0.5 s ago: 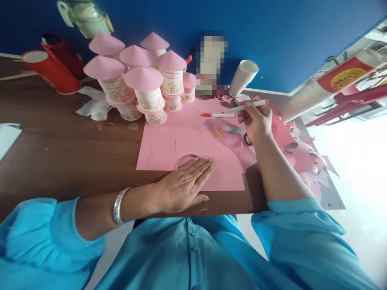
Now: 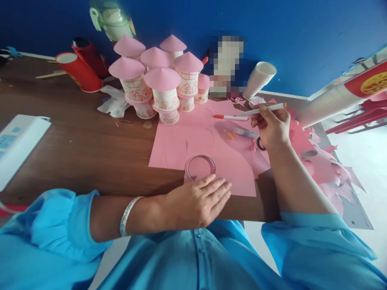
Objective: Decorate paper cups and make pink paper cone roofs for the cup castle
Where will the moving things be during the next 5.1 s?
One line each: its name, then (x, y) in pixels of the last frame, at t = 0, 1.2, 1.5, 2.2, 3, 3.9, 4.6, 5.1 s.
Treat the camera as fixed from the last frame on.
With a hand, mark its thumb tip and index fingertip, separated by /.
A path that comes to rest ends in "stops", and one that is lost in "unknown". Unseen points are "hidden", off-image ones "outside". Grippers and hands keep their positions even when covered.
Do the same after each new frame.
white marker with orange end: (265, 109) (258, 112) (258, 112) (252, 120) (227, 148) (232, 191) (202, 210) (195, 210)
left hand: (218, 204)/(230, 194) (190, 180)/(205, 157) stops
right hand: (259, 106)/(256, 110) (256, 106)/(252, 111) (256, 107)/(251, 112) (244, 114)/(250, 120) (219, 150)/(225, 152) (228, 188)/(227, 192) (202, 214)/(201, 220) (191, 218)/(194, 222)

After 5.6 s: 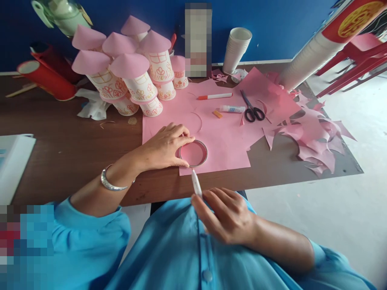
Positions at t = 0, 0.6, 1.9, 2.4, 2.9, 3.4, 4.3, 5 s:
white marker with orange end: (198, 193) (209, 165) (210, 164) (210, 164) (210, 164) (203, 153) (179, 119) (183, 119)
right hand: (200, 209)/(192, 203) (213, 172)/(200, 171) (210, 174)/(203, 171) (213, 173)/(203, 169) (214, 173)/(201, 169) (209, 173)/(199, 170) (214, 174)/(199, 167) (215, 174)/(199, 168)

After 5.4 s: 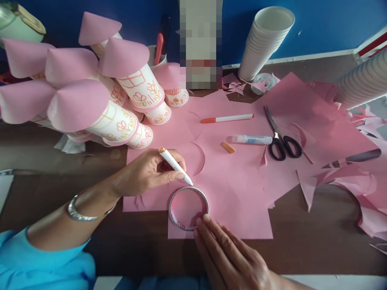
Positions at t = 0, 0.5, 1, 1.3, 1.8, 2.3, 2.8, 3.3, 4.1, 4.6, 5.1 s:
white marker with orange end: (176, 166) (160, 175) (142, 198) (136, 216) (139, 265) outside outside outside (178, 216) (201, 178) (287, 110)
left hand: (184, 173)/(184, 177) (173, 180)/(172, 184) (158, 197)/(160, 198) (153, 211)/(156, 209) (156, 243)/(156, 246) (157, 269)/(171, 269) (176, 269)/(186, 273) (141, 273)/(139, 285) (176, 217)/(181, 204) (193, 182)/(208, 178) (220, 153)/(229, 144)
right hand: (216, 255)/(196, 235) (222, 266)/(197, 236) (213, 252)/(196, 234) (211, 246)/(196, 233) (212, 239)/(196, 231) (209, 241)/(196, 231) (212, 240)/(194, 230) (210, 240)/(196, 231) (185, 244)/(152, 254) (200, 217)/(197, 138) (293, 119)/(269, 113)

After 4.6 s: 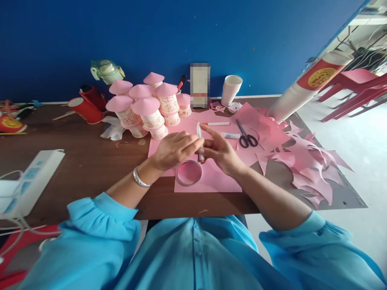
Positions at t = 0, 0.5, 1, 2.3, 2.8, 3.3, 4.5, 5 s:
white marker with orange end: (200, 140) (246, 113) (221, 125) stops
orange marker cap: (215, 140) (215, 139) (185, 124) (205, 127) stops
thin tape roll: (189, 172) (189, 172) (189, 172) (189, 172) (154, 158) (143, 157) stops
black-handled scissors: (246, 136) (246, 136) (246, 136) (246, 136) (246, 136) (242, 129) (258, 136) (265, 146)
glue pen with blue label: (229, 135) hidden hidden hidden hidden (243, 120) (241, 127) (241, 127)
left hand: (196, 145)/(203, 142) (210, 144)/(216, 139) (196, 127)/(192, 127) (189, 171)/(192, 149) (158, 167)/(157, 145) (176, 167)/(180, 153) (200, 174)/(193, 172) unknown
right hand: (199, 148)/(198, 125) (235, 114)/(231, 115) (218, 127)/(211, 123) (230, 128)/(225, 121) (225, 132)/(221, 129) (246, 129)/(241, 130) (266, 145)/(262, 137) (269, 158)/(265, 145)

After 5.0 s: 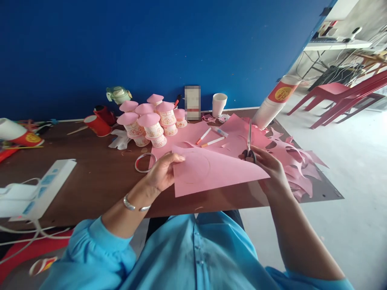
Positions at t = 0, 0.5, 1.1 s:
black-handled scissors: (249, 148) (237, 170) (217, 208)
right hand: (249, 156)/(247, 147) (238, 178)/(235, 171) (223, 216)/(208, 213)

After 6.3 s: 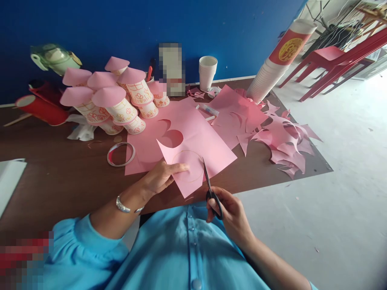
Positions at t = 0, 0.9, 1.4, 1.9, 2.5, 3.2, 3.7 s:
black-handled scissors: (210, 191) (209, 188) (207, 186) (207, 185) (208, 183) (217, 186) (206, 178)
pink paper sheet with round cutouts: (196, 150) (194, 146) (194, 146) (195, 147) (195, 148) (196, 148) (192, 143)
left hand: (185, 173)/(187, 170) (187, 163)/(184, 160) (184, 164)/(182, 162) (181, 166)/(176, 164) unknown
right hand: (209, 197)/(204, 196) (206, 194)/(203, 195) (204, 190)/(203, 194) (204, 189)/(203, 193) (203, 188)/(203, 190) (217, 191)/(214, 194) (205, 177)/(200, 183)

